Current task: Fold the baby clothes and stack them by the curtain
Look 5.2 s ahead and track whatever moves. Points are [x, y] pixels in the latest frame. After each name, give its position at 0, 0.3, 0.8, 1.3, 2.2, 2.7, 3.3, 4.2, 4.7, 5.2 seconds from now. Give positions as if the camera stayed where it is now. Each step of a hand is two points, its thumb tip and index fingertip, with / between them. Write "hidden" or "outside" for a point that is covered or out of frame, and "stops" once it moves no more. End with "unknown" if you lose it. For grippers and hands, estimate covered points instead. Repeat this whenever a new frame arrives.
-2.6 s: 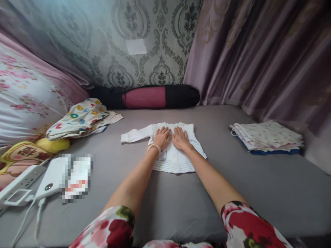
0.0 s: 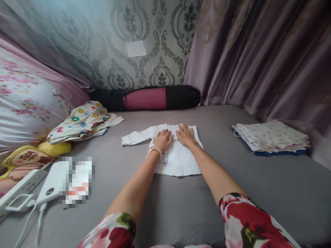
left hand: [173, 136]/[172, 133] [172, 136]/[171, 132] [173, 137]/[171, 131] [166, 144]/[164, 138] [165, 146]/[164, 141] [152, 138]/[154, 136] [133, 140]/[134, 138] [130, 142]/[124, 145] [129, 142]/[125, 143] [129, 130]/[123, 130]
right hand: [178, 131]/[179, 126] [182, 131]/[186, 126] [187, 131]/[192, 127] [172, 135]/[174, 128] [166, 135]/[167, 130] [160, 131]/[163, 126] [160, 131]/[162, 126] unknown

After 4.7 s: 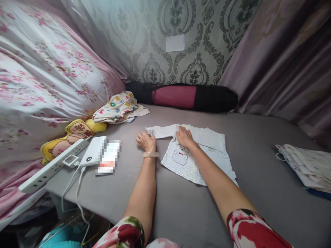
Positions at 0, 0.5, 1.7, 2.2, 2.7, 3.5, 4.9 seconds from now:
left hand: [152, 135]/[148, 135] [155, 124]/[149, 123] [190, 143]/[192, 133] [175, 142]/[180, 137] [179, 141]/[182, 137] [192, 136]/[191, 130] [193, 134]/[188, 127]
right hand: [177, 132]/[179, 127] [174, 135]/[179, 128] [203, 130]/[195, 132] [204, 133]/[203, 133] [210, 136]/[210, 135] [195, 139]/[194, 132] [201, 138]/[205, 131]

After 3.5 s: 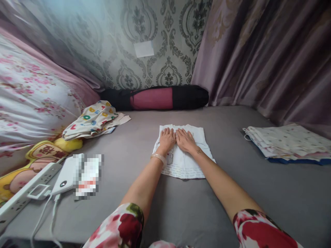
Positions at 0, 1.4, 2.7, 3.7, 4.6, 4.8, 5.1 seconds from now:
left hand: [175, 134]/[173, 130] [175, 133]/[170, 127] [175, 135]/[169, 129] [158, 156]/[155, 150] [158, 165]/[160, 154] [156, 160]/[160, 157] [157, 162]/[162, 161]
right hand: [177, 137]/[176, 131] [183, 134]/[185, 127] [185, 135]/[193, 131] [205, 157]/[209, 145] [214, 169]/[208, 163] [213, 164]/[209, 162] [214, 167]/[209, 166]

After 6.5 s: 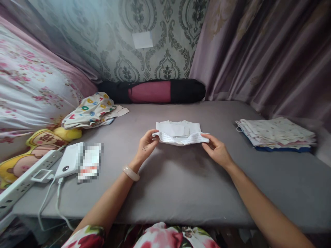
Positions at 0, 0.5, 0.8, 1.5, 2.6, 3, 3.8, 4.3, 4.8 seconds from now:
left hand: [160, 139]/[159, 132] [160, 136]/[161, 128] [160, 135]/[162, 127] [160, 131]/[160, 123] [161, 133]/[159, 128] [169, 128]/[167, 122] [176, 129]/[175, 125] [171, 128]/[165, 124] [163, 128]/[157, 123]
right hand: [203, 144]/[201, 135] [196, 145]/[195, 132] [195, 143]/[194, 132] [193, 137]/[197, 126] [196, 137]/[201, 135] [188, 129]/[189, 125] [179, 130]/[178, 125] [185, 129]/[187, 124] [192, 128]/[196, 124]

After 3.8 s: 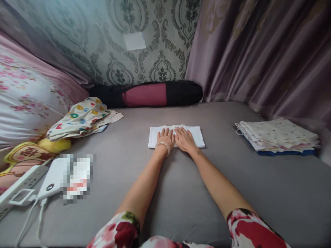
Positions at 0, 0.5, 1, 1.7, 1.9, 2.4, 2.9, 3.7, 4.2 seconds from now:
left hand: [174, 135]/[172, 130] [167, 134]/[162, 129] [160, 134]/[153, 129] [160, 131]/[155, 126] [163, 133]/[157, 128] [163, 134]/[157, 129] [170, 135]/[166, 130] [175, 136]/[174, 131] [166, 131]/[168, 127]
right hand: [176, 136]/[175, 129] [182, 134]/[185, 128] [190, 133]/[194, 128] [192, 131]/[195, 125] [190, 132]/[194, 127] [189, 132]/[193, 127] [182, 134]/[184, 128] [177, 135]/[176, 129] [175, 135]/[175, 129]

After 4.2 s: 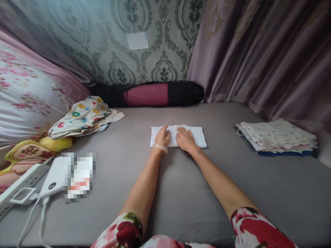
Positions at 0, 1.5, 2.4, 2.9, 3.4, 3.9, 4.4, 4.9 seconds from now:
left hand: [168, 131]/[169, 126] [154, 134]/[156, 133] [148, 129]/[150, 129] [145, 128]/[148, 129] [151, 127]/[153, 125] [159, 134]/[162, 127] [166, 133]/[167, 129] [168, 134]/[169, 131]
right hand: [177, 135]/[177, 129] [164, 135]/[167, 128] unknown

